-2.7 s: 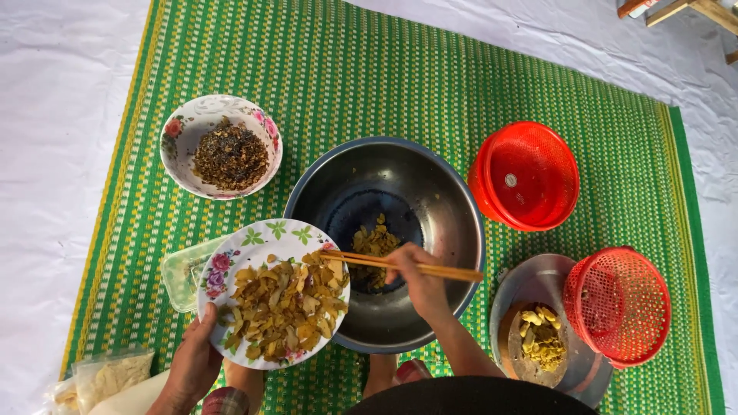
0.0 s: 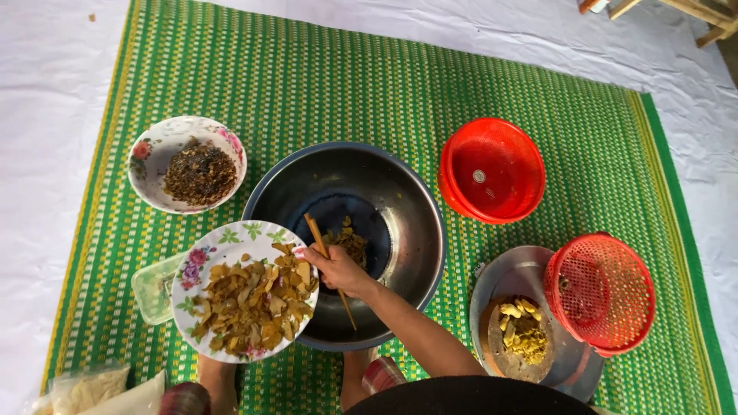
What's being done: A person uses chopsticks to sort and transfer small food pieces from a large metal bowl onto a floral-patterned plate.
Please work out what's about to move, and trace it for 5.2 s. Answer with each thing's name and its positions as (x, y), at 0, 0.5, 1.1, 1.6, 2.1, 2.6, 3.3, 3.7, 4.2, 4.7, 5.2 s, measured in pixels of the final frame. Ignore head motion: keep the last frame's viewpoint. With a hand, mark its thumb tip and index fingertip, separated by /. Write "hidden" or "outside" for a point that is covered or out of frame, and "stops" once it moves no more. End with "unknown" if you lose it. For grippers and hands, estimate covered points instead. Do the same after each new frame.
pair of wooden chopsticks: (331, 271) (335, 274) (334, 275) (335, 246) (388, 279) (385, 270) (373, 262) (367, 275) (382, 261) (404, 257) (362, 276)
right hand: (302, 248)/(312, 264) (300, 246)/(314, 262) (303, 248)/(307, 259) (323, 250)/(329, 264) (374, 266)/(380, 282) (368, 260)/(362, 266) (373, 248)/(354, 263) (357, 263)/(345, 272) (367, 251)/(367, 263) (412, 238)/(391, 256) (352, 267)/(345, 275)

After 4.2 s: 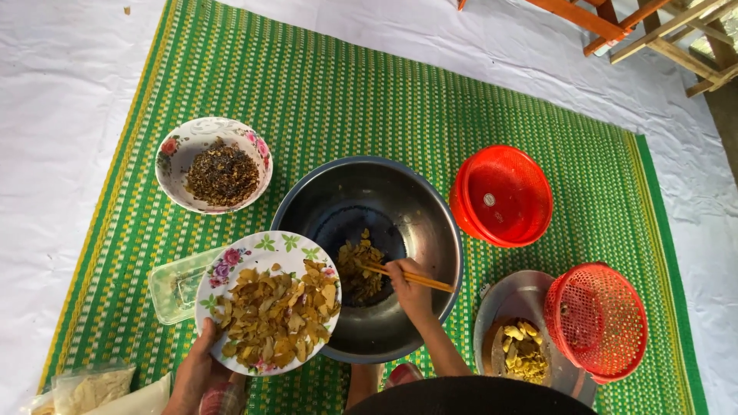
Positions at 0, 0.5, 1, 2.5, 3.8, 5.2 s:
pair of wooden chopsticks: (404, 276) (425, 273) (392, 289) (378, 287) (410, 260) (413, 266)
right hand: (391, 264)/(388, 276) (434, 255)/(412, 271) (384, 280)/(374, 286) (358, 281)/(353, 286) (407, 245)/(396, 254) (406, 254)/(392, 260)

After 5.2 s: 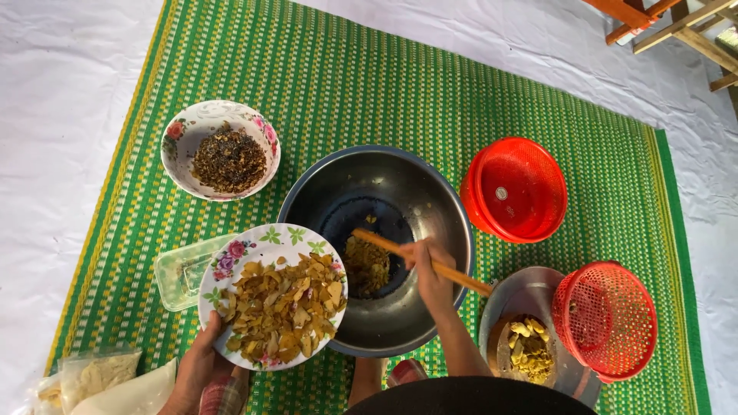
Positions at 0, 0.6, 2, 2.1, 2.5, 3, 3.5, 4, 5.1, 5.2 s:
pair of wooden chopsticks: (422, 261) (422, 242) (408, 259) (415, 257) (401, 271) (409, 262) (416, 261) (388, 272) (427, 271) (428, 272)
right hand: (415, 248)/(401, 254) (420, 229)/(405, 234) (403, 246)/(391, 255) (418, 242)/(400, 252) (399, 258)/(382, 269) (397, 251)/(392, 265) (415, 247)/(400, 258) (393, 262)/(373, 273) (423, 260)/(411, 263) (422, 260)/(413, 263)

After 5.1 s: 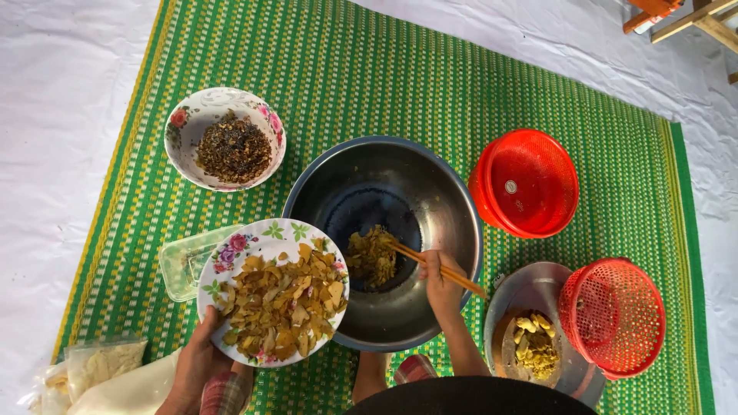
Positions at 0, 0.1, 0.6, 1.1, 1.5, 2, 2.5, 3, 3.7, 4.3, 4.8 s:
pair of wooden chopsticks: (435, 266) (435, 268) (432, 263) (431, 263) (443, 253) (421, 259) (432, 261) (425, 265) (422, 265) (434, 255) (436, 254)
left hand: (211, 305)/(230, 297) (211, 305)/(231, 297) (211, 305)/(231, 296) (211, 305)/(233, 297) (212, 305)/(232, 297) (212, 306)/(232, 299) (207, 296)/(230, 286) (206, 260)/(242, 273) (195, 276)/(223, 273) (198, 282)/(224, 276) (194, 283)/(219, 278)
right hand: (431, 255)/(418, 257) (430, 255)/(421, 258) (426, 250)/(417, 257) (416, 252)/(412, 256) (445, 239)/(426, 246) (444, 243)/(415, 255) (428, 248)/(416, 268) (401, 247)/(404, 261) (437, 248)/(410, 263) (422, 238)/(417, 251) (430, 236)/(420, 248)

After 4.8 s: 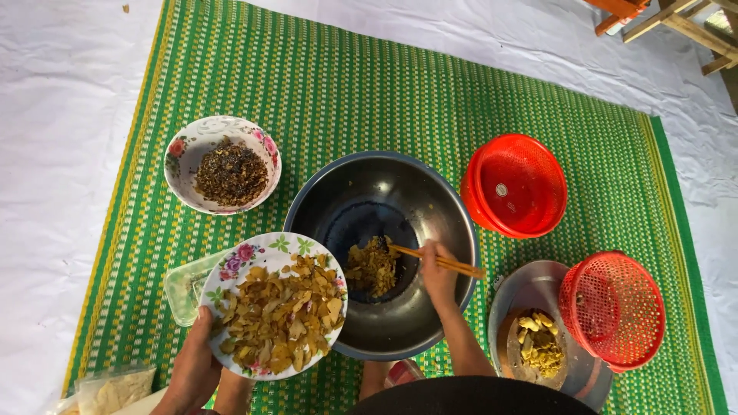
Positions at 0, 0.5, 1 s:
pair of wooden chopsticks: (435, 261) (426, 269) (421, 277)
right hand: (427, 243)/(419, 256) (413, 254)/(418, 272) (413, 263)/(403, 274)

